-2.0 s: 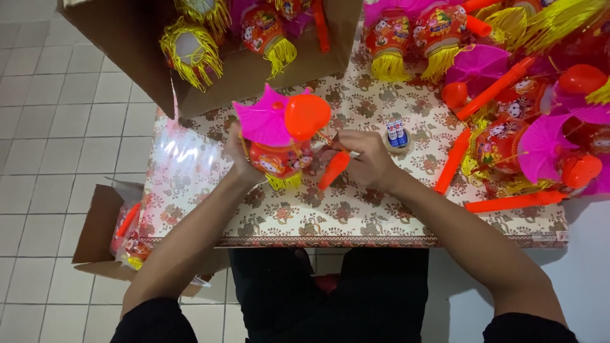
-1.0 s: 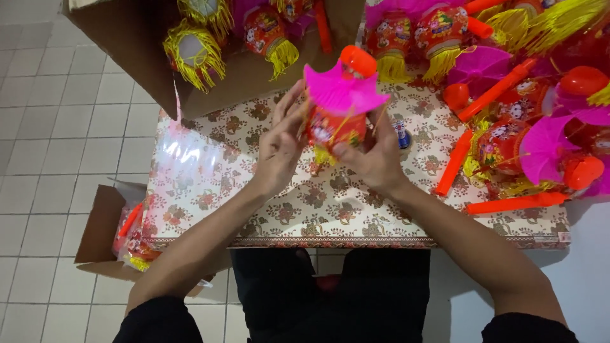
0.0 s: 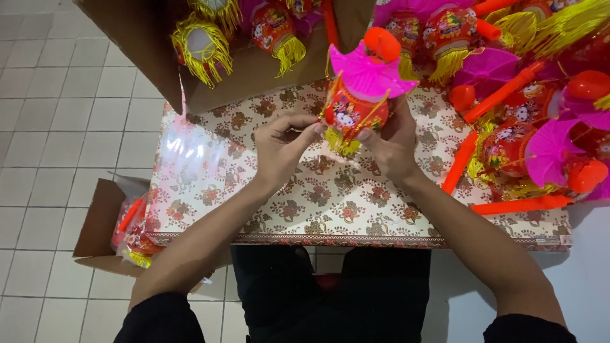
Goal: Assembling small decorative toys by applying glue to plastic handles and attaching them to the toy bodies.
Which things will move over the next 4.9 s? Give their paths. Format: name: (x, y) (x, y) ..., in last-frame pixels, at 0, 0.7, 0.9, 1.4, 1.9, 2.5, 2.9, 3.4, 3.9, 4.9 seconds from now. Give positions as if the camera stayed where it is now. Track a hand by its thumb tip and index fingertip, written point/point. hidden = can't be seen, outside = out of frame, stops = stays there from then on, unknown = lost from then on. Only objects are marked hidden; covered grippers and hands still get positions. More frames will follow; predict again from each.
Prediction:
red lantern with pink roof and yellow tassel: (358, 103) (349, 112) (353, 109) (368, 101) (366, 117) (388, 125) (371, 137) (386, 131) (402, 110) (403, 117)
orange plastic lantern handle: hidden hidden hidden hidden hidden (335, 107) (315, 101) (309, 122) (291, 114) (284, 106)
left hand: (325, 127)/(319, 119) (335, 145)/(330, 135) (334, 141)/(334, 140) (336, 155)/(330, 152) (320, 130)/(322, 125) (312, 129)/(312, 109) (312, 128)/(288, 79) (320, 126)/(312, 105) (281, 100)/(304, 91) (302, 113)/(308, 111)
right hand: (352, 131)/(371, 84) (343, 149)/(373, 99) (344, 146)/(375, 97) (367, 131)/(388, 84) (392, 146)/(392, 97) (417, 146)/(411, 108) (426, 153)/(413, 126) (425, 146)/(408, 126) (443, 119)/(412, 85) (433, 118)/(406, 80)

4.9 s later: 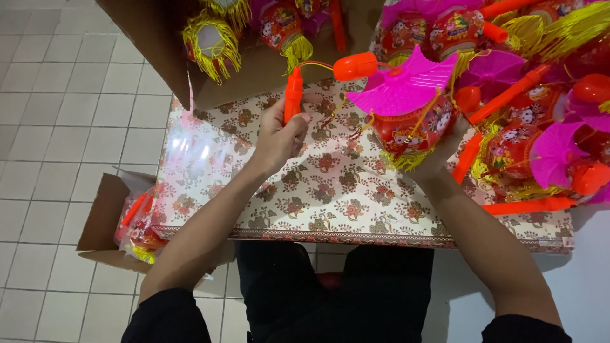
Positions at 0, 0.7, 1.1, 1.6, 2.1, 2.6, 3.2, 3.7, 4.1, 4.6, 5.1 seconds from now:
red lantern with pink roof and yellow tassel: (410, 116) (361, 103) (357, 101) (425, 46) outside outside outside stops
orange plastic lantern handle: (293, 103) (312, 101) (318, 97) (373, 46) outside outside outside stops
red lantern with pink roof and yellow tassel: hidden outside outside outside outside outside outside outside outside outside (357, 20)
red lantern with pink roof and yellow tassel: (282, 26) (282, 26) (282, 26) (282, 26) (282, 26) (282, 26) (282, 26) (282, 26) outside (292, 33) (278, 61)
left hand: (309, 111)/(314, 110) (309, 119)/(311, 86) (339, 127)/(312, 77) (368, 76)/(367, 40) outside outside (433, 7)/(423, 18) (324, 21)/(332, 28) (330, 38)/outside (305, 61)/(267, 14) (272, 72)/(256, 45)
right hand: (439, 118)/(412, 80) (362, 136)/(389, 83) (352, 133)/(382, 91) (429, 80)/(449, 39) outside outside (449, 19)/(460, 5) outside outside (320, 16)/outside (364, 33)/(389, 21)

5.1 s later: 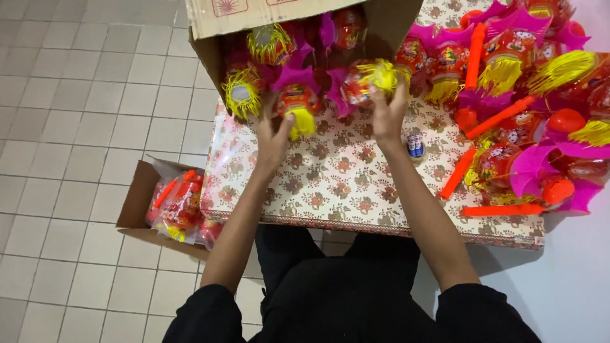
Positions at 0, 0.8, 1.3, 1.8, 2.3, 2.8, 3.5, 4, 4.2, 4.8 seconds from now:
red lantern with pink roof and yellow tassel: (362, 84) (412, 97) (440, 81) (452, 77) (414, 91) (391, 95) (367, 104) stops
red lantern with pink roof and yellow tassel: (297, 100) (279, 116) stops
orange plastic lantern handle: hidden hidden (349, 151) (325, 161) (336, 154) (347, 160) (361, 139) (363, 131) (364, 135) (365, 139)
left hand: (294, 113)/(281, 88) (352, 165)/(339, 108) (351, 108)/(351, 128) (358, 152)/(365, 143) (359, 122)/(353, 106) (363, 135)/(338, 99) (347, 117)/(347, 108) (360, 139)/(362, 120) (363, 143)/(367, 129) (365, 140)/(357, 135)
right hand: (368, 85)/(389, 71) (444, 88)/(425, 78) (471, 84)/(434, 72) (479, 90)/(452, 83) (433, 90)/(453, 81) (395, 103)/(415, 90) (357, 145)/(359, 128) (366, 138)/(368, 143) (373, 134)/(376, 142) (372, 144)/(374, 135)

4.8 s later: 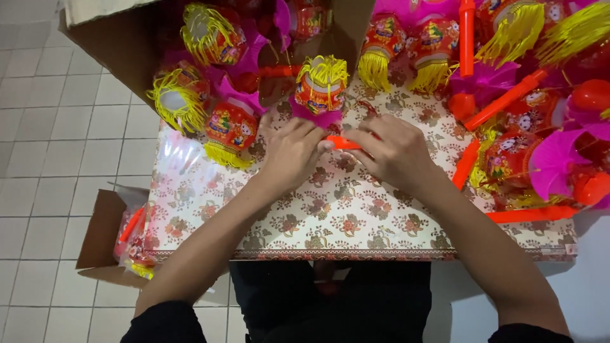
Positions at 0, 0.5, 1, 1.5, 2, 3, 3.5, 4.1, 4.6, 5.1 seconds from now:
orange plastic lantern handle: (338, 143) (338, 141) (339, 143) (339, 144) (338, 145) (343, 156) (330, 150) (335, 148) (336, 152) (333, 152)
pair of blue batteries: hidden hidden hidden hidden hidden hidden (404, 146) (388, 128) (367, 149) (366, 153)
left hand: (335, 144)/(326, 138) (335, 150)/(335, 132) (335, 151)/(338, 134) (335, 151)/(335, 137) (335, 151)/(335, 138) (346, 169)/(345, 153) (339, 156)/(333, 138) (344, 159)/(342, 143) (344, 164)/(344, 144) (339, 162)/(345, 139)
right hand: (348, 149)/(350, 137) (347, 146)/(348, 137) (343, 153)/(346, 129) (342, 157)/(347, 138) (346, 156)/(347, 136) (341, 167)/(346, 148) (401, 154)/(395, 138) (385, 128)/(393, 116) (364, 149)/(372, 134) (364, 152)/(373, 138)

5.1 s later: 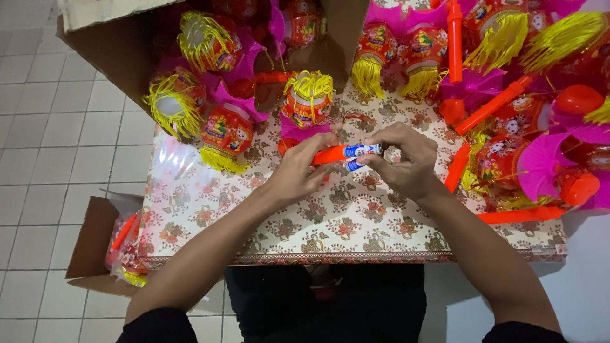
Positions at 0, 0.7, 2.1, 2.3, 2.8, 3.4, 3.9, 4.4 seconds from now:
orange plastic lantern handle: (328, 155) (327, 156) (297, 134) (307, 145) (311, 151) (323, 150) stops
pair of blue batteries: (360, 155) (354, 156) (298, 119) (316, 127) (325, 137) hidden hidden hidden
orange handle cap with loop: hidden hidden (321, 172) (332, 164) (346, 132) (344, 150) stops
left hand: (334, 165)/(339, 142) (333, 162)/(338, 144) (295, 124)/(309, 129) (308, 133)/(325, 132) (314, 142)/(327, 150) (320, 149)/(326, 149) (320, 162)/(326, 151) (326, 162)/(323, 145)
right hand: (359, 155)/(367, 141) (346, 163)/(349, 147) (335, 181)/(316, 180) (330, 173)/(322, 162) (355, 144)/(349, 128) (342, 156)/(339, 140) (337, 163)/(339, 149) (341, 158)/(336, 145)

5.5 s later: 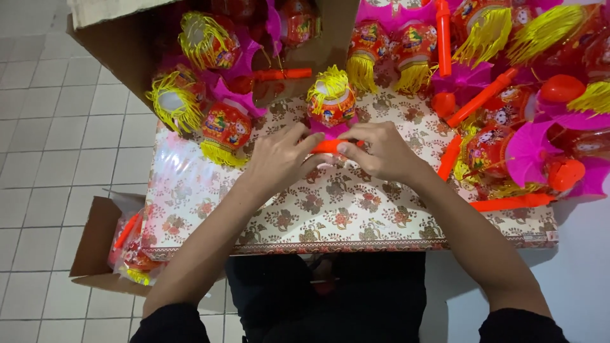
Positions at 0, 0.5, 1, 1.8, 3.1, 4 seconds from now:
red lantern with pink roof and yellow tassel: (332, 100) (332, 100) (332, 100) (332, 100) (336, 121) (343, 121)
orange plastic lantern handle: (327, 147) (328, 140) (332, 139) (330, 142) (272, 95) (277, 100)
left hand: (328, 157)/(320, 140) (321, 151)/(309, 137) (319, 143)/(310, 145) (317, 143)/(315, 142) (259, 103)/(288, 95) (269, 100)/(293, 108)
right hand: (340, 146)/(337, 145) (342, 142)/(340, 134) (339, 143)/(337, 131) (334, 148)/(336, 138) (338, 139)/(344, 110) (352, 119)/(351, 94)

